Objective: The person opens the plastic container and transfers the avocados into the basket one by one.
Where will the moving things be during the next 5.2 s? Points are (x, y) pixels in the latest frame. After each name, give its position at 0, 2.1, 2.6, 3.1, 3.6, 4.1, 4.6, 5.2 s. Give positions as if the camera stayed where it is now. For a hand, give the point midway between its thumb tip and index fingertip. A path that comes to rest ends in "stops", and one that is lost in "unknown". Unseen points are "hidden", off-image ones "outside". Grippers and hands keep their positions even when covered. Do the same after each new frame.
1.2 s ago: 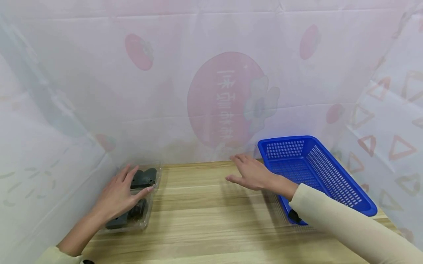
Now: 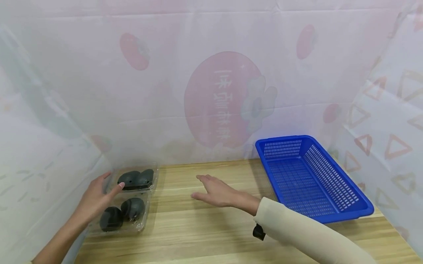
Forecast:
clear plastic clamshell container: (121, 215) (121, 215) (121, 215) (122, 214) (122, 213) (124, 215) (132, 215) (149, 211)
dark green avocado: (133, 209) (133, 209) (133, 209) (133, 208) (132, 208) (135, 210) (142, 210) (160, 206)
dark green avocado: (111, 219) (111, 219) (111, 219) (111, 219) (111, 218) (114, 221) (122, 221) (139, 216)
right hand: (188, 184) (144, 207) (138, 212) (138, 213) (137, 212) (139, 214) (146, 214) (165, 209)

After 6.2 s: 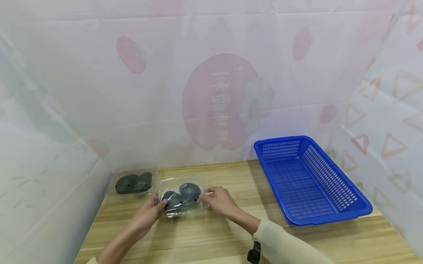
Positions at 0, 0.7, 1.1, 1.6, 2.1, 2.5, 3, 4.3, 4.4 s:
clear plastic clamshell container: (181, 197) (197, 187) (203, 183) (206, 184) stops
dark green avocado: (190, 193) (205, 183) (210, 180) (213, 181) stops
dark green avocado: (171, 202) (188, 190) (194, 187) (197, 187) (198, 187) (198, 188) hidden (198, 187) (198, 187)
left hand: (157, 195) (173, 184) (179, 180) (181, 181) (182, 182) (183, 177) (207, 181) (223, 192) (223, 192)
right hand: (197, 193) (213, 180) (217, 178) (220, 178) (219, 180) (223, 181) (226, 188) (225, 195) (225, 195)

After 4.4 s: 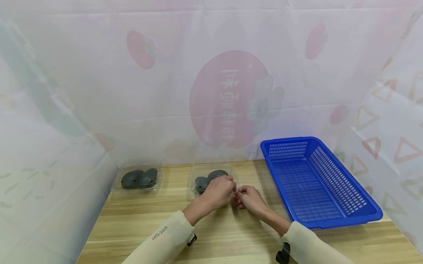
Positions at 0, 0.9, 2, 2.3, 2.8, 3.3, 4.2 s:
left hand: (228, 191) (229, 190) (229, 191) (229, 191) (230, 190) (231, 190) (197, 180)
right hand: (230, 194) (229, 196) (228, 196) (229, 197) (229, 197) (233, 195) (224, 181)

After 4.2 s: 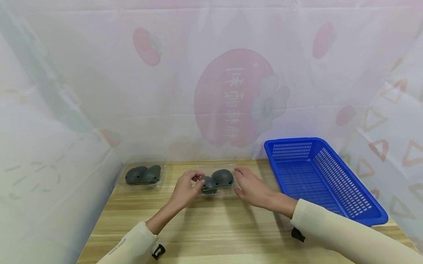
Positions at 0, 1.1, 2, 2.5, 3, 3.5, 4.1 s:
left hand: (199, 178) (188, 192) stops
right hand: (227, 180) (196, 187) (192, 194) (192, 193) (192, 195) (192, 195) (193, 188)

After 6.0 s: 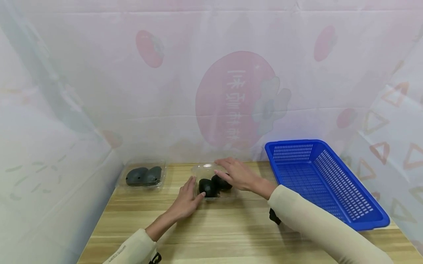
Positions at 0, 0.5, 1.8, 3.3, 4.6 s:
clear plastic clamshell container: (215, 184) (217, 183) (217, 188) (219, 196) (220, 196)
dark green avocado: (221, 183) (222, 182) (223, 187) (224, 197) (224, 197)
dark green avocado: (207, 188) (207, 188) (207, 194) (208, 205) (208, 205)
left hand: (194, 184) (197, 180) (198, 188) (200, 199) (200, 199)
right hand: (209, 167) (213, 156) (220, 141) (228, 166) (227, 161)

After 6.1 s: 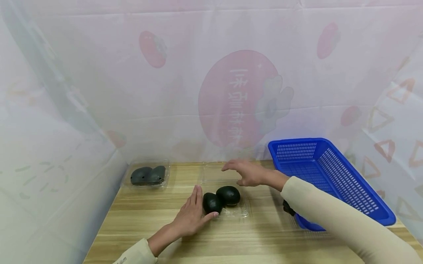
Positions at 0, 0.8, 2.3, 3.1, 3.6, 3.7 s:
right hand: (223, 176) (222, 193) (218, 204) stops

